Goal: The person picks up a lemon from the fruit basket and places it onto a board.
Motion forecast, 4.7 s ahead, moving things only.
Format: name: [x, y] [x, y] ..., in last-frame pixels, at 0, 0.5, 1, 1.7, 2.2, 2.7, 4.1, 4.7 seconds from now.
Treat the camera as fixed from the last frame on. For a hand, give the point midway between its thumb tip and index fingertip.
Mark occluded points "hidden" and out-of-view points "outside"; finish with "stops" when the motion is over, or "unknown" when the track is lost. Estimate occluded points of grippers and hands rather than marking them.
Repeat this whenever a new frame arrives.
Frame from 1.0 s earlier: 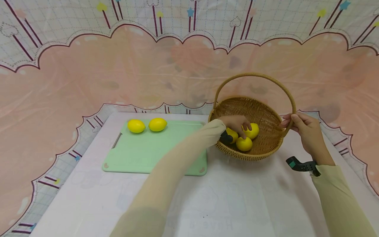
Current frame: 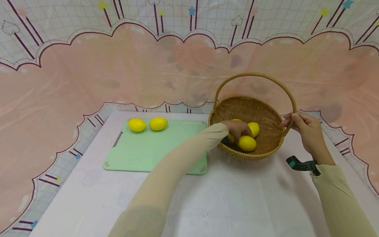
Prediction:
yellow lemon: [247, 144] [249, 143] [250, 143] [251, 144] [251, 144] [255, 138] [249, 146] [252, 145]
left hand: [242, 141] [245, 139] [247, 141] [249, 142] [248, 143] [251, 133] [246, 144] [250, 144]

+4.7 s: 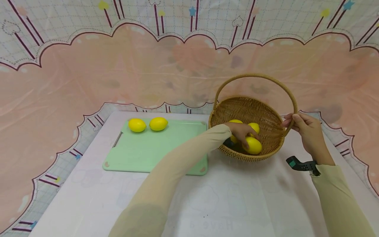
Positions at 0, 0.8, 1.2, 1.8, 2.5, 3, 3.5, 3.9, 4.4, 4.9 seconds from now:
yellow lemon: [252, 145] [255, 137] [252, 123] [219, 118] [183, 121] [185, 126] stops
left hand: [250, 144] [252, 135] [248, 122] [214, 116] [179, 120] [180, 124] [183, 123] stops

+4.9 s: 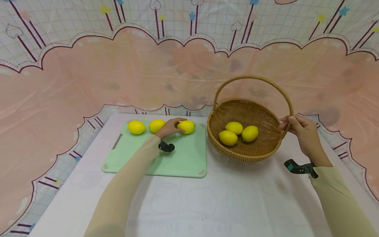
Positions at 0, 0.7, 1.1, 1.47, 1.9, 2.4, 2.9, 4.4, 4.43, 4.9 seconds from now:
left hand: [182, 125] [184, 125] [184, 126] [184, 125] [187, 110] [218, 109] [236, 117] [231, 138] stops

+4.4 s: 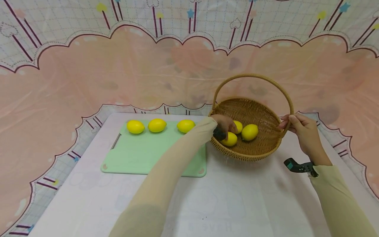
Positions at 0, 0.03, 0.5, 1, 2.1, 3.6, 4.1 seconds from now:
yellow lemon: [229, 139] [229, 139] [230, 140] [233, 141] [236, 143] [245, 132] [246, 115]
left hand: [230, 137] [230, 138] [227, 137] [230, 138] [234, 139] [242, 128] [242, 111]

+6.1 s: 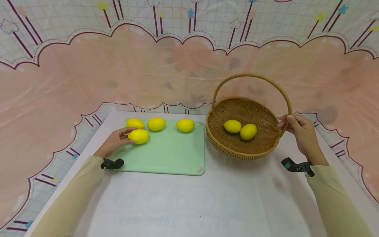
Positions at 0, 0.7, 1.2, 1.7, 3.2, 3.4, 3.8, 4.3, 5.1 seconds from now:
yellow lemon: [139, 136] [143, 137] [143, 138] [142, 139] [143, 139] [142, 140] [140, 144] [140, 140] [139, 137]

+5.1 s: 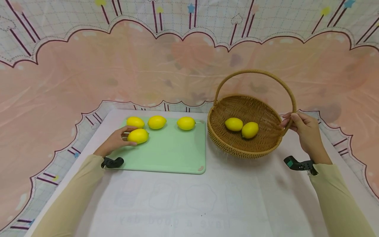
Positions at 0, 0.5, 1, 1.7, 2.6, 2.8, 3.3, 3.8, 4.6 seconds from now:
yellow lemon: [234, 124] [234, 124] [234, 124] [234, 124] [234, 124] [234, 124] [234, 124] [235, 125] [235, 137]
left hand: [134, 136] [131, 132] [139, 116] [185, 102] [238, 111] [242, 111] [240, 117] [236, 122] [232, 135]

